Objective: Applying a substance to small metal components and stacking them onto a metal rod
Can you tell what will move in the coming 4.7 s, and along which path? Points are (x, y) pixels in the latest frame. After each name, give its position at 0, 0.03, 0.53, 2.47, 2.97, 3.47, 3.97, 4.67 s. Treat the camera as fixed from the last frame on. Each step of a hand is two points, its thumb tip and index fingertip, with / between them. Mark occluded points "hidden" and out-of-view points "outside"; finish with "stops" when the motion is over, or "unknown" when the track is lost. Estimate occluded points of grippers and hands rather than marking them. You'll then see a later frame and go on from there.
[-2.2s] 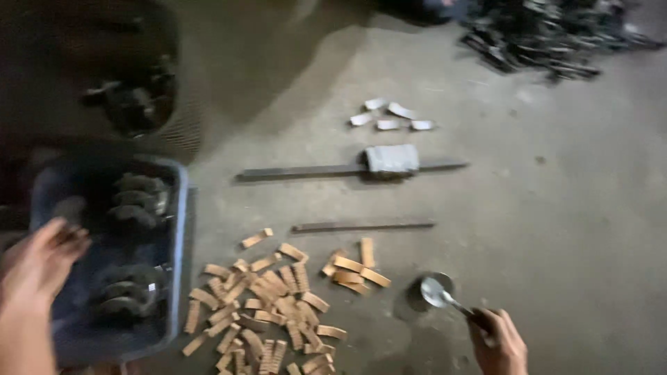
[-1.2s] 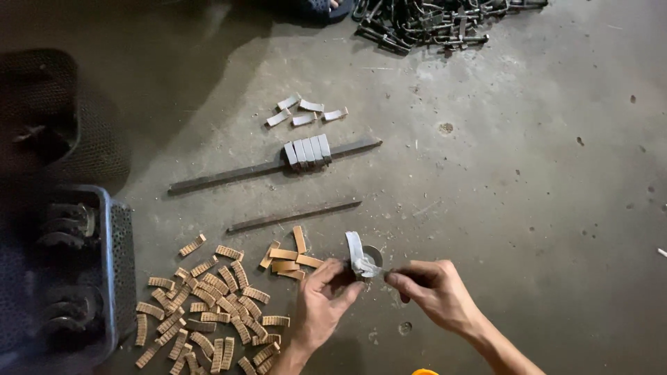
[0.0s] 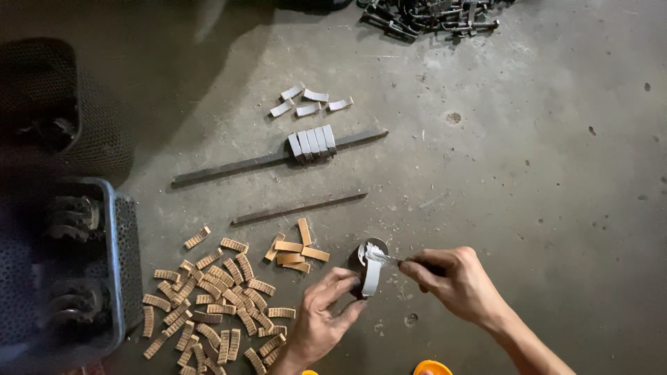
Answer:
metal spatula with dark handle: (398, 261) (398, 262) (415, 253) (421, 266) (416, 239) (399, 266) (406, 273) (411, 260)
curved metal brake shoe: (371, 274) (372, 274) (338, 238) (290, 139) stops
curved metal brake shoe: hidden hidden hidden (57, 249) (235, 245) (377, 244) (368, 246) (378, 259)
left hand: (367, 304)/(369, 285) (367, 306)/(368, 286) (337, 268)/(337, 253) (62, 258)/(59, 267) (238, 266)/(238, 250) (384, 282)/(388, 270) (376, 286)/(377, 274) (379, 294)/(379, 278)
right hand: (404, 272)/(402, 275) (405, 271)/(403, 274) (419, 264)/(414, 257) (421, 282)/(416, 282) (423, 254)/(417, 255) (406, 272)/(403, 281) (414, 283)/(412, 280) (418, 270)/(419, 273)

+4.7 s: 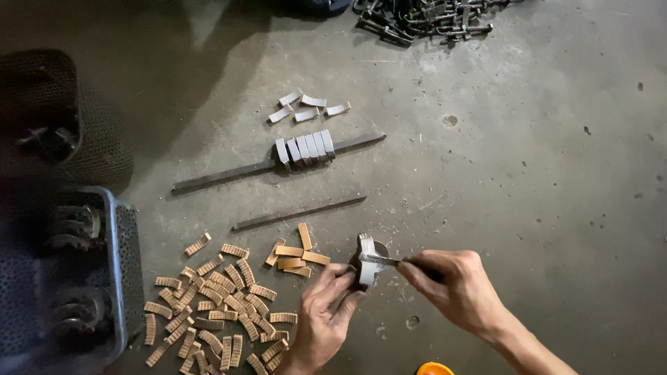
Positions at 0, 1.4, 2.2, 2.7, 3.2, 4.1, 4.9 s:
metal spatula with dark handle: (396, 262) (396, 265) hidden hidden (412, 277) (400, 273) (410, 276)
curved metal brake shoe: (366, 261) (266, 168) (278, 152) stops
curved metal brake shoe: hidden hidden hidden hidden (23, 235) (379, 256) (377, 261)
left hand: (366, 296)/(366, 281) (275, 185)/(276, 181) outside/(2, 257) (81, 239)/(78, 242) (13, 254)/(22, 243) (389, 297)/(386, 288) (382, 299)/(380, 285)

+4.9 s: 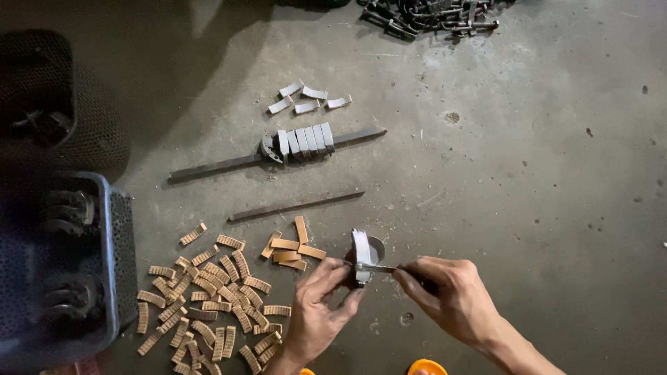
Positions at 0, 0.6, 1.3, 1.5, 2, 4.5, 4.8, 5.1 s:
metal spatula with dark handle: (394, 270) (399, 259) (391, 273) (390, 273) (277, 155) (429, 268) (426, 243) (410, 259)
curved metal brake shoe: (270, 149) (270, 149) (270, 149) (270, 149) (274, 140) (281, 139) stops
curved metal brake shoe: (362, 254) (373, 272) (261, 180) (247, 148) (259, 142) (276, 138) stops
curved metal brake shoe: hidden hidden hidden hidden hidden hidden (242, 248) (343, 248)
left hand: (365, 292)/(363, 278) (361, 305)/(367, 284) (272, 201)/(272, 194) (257, 170)/(253, 162) (270, 166)/(264, 160) unknown
right hand: (399, 280)/(397, 278) (405, 269)/(402, 274) (397, 283)/(391, 282) (392, 282)/(389, 282) (280, 161)/(288, 155) (432, 277)/(430, 262) (424, 257)/(425, 240) (416, 268)/(406, 273)

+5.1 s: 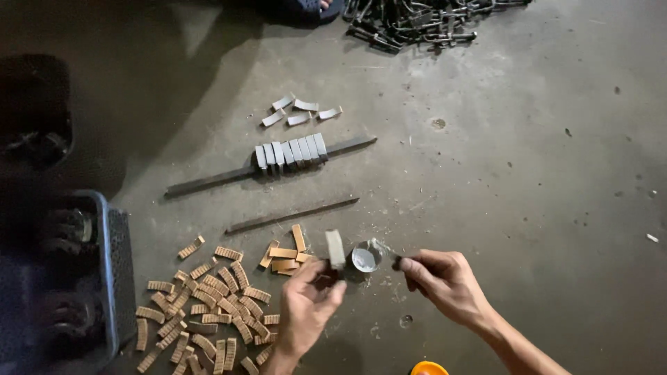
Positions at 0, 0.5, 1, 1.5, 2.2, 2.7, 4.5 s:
metal spatula with dark handle: (396, 258) (378, 274) (382, 284) (389, 274) (377, 278) (386, 269) (416, 276)
curved metal brake shoe: (335, 251) (350, 264) (349, 264) (361, 286) (349, 272) (243, 173) (258, 156)
left hand: (345, 288)/(343, 277) (356, 304)/(359, 289) (355, 303)/(351, 290) (354, 318)/(356, 296) (348, 313)/(355, 292) (249, 195)/(251, 190) (9, 260)/(7, 258)
right hand: (402, 266)/(394, 272) (382, 283)/(379, 290) (387, 293)/(390, 296) (394, 282)/(393, 292) (390, 285)/(380, 269) (393, 284)/(389, 276) (420, 285)/(421, 273)

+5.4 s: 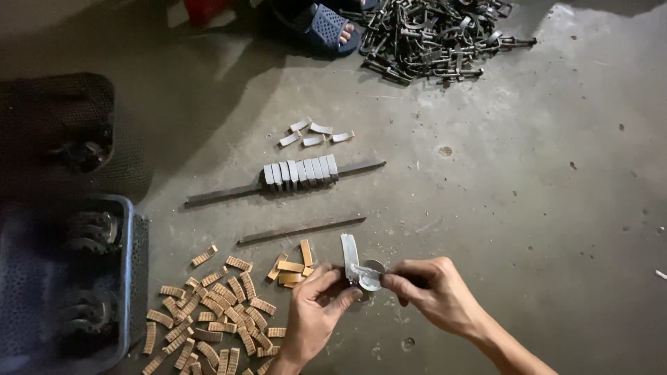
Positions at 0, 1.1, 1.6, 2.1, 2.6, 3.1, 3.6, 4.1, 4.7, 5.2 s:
metal spatula with dark handle: (379, 275) (387, 278) (394, 274) (377, 292) (378, 294) (383, 284) (395, 281) (402, 290) (401, 280) (397, 278)
curved metal brake shoe: (350, 257) (357, 274) (365, 287) (348, 270) (344, 271) (352, 285) (364, 296) (268, 208) (266, 176) (266, 176)
left hand: (363, 296)/(361, 280) (363, 311)/(363, 295) (358, 320)/(363, 301) (355, 308)/(357, 295) (353, 307)/(352, 300) (350, 320)/(354, 301) (355, 331)/(359, 312) (272, 226)/(276, 229) (268, 206)/(267, 195) (374, 291)/(370, 249)
right hand: (384, 281)/(383, 290) (389, 286)/(391, 290) (397, 278)/(398, 292) (381, 303)/(376, 303) (380, 303)/(385, 308) (387, 293)/(390, 300) (398, 284)/(403, 300) (409, 299)/(403, 299) (404, 291)/(404, 280) (406, 279)/(414, 292)

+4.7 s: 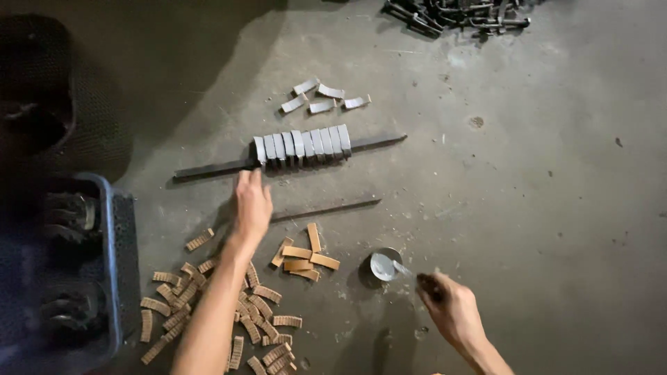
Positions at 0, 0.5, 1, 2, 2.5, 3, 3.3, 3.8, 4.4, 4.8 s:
metal spatula with dark handle: (417, 277) (412, 275) (409, 291) hidden hidden (424, 291) (436, 295) (452, 317) (459, 334) (455, 329)
curved metal brake shoe: hidden hidden hidden (50, 238) (59, 247) (72, 260) (306, 275) (415, 292) (410, 299) (416, 309)
left hand: (269, 188)/(267, 176) (385, 285)/(385, 243) (389, 274)/(394, 247) (63, 232)/(54, 234) (82, 224)/(78, 224) (87, 296)/(87, 280) (312, 307)/(317, 300) (428, 333)/(428, 315) (425, 346)/(423, 325) (422, 356)/(424, 339)
right hand: (420, 291)/(421, 278) (423, 276)/(430, 290) (408, 297)/(412, 311) unknown

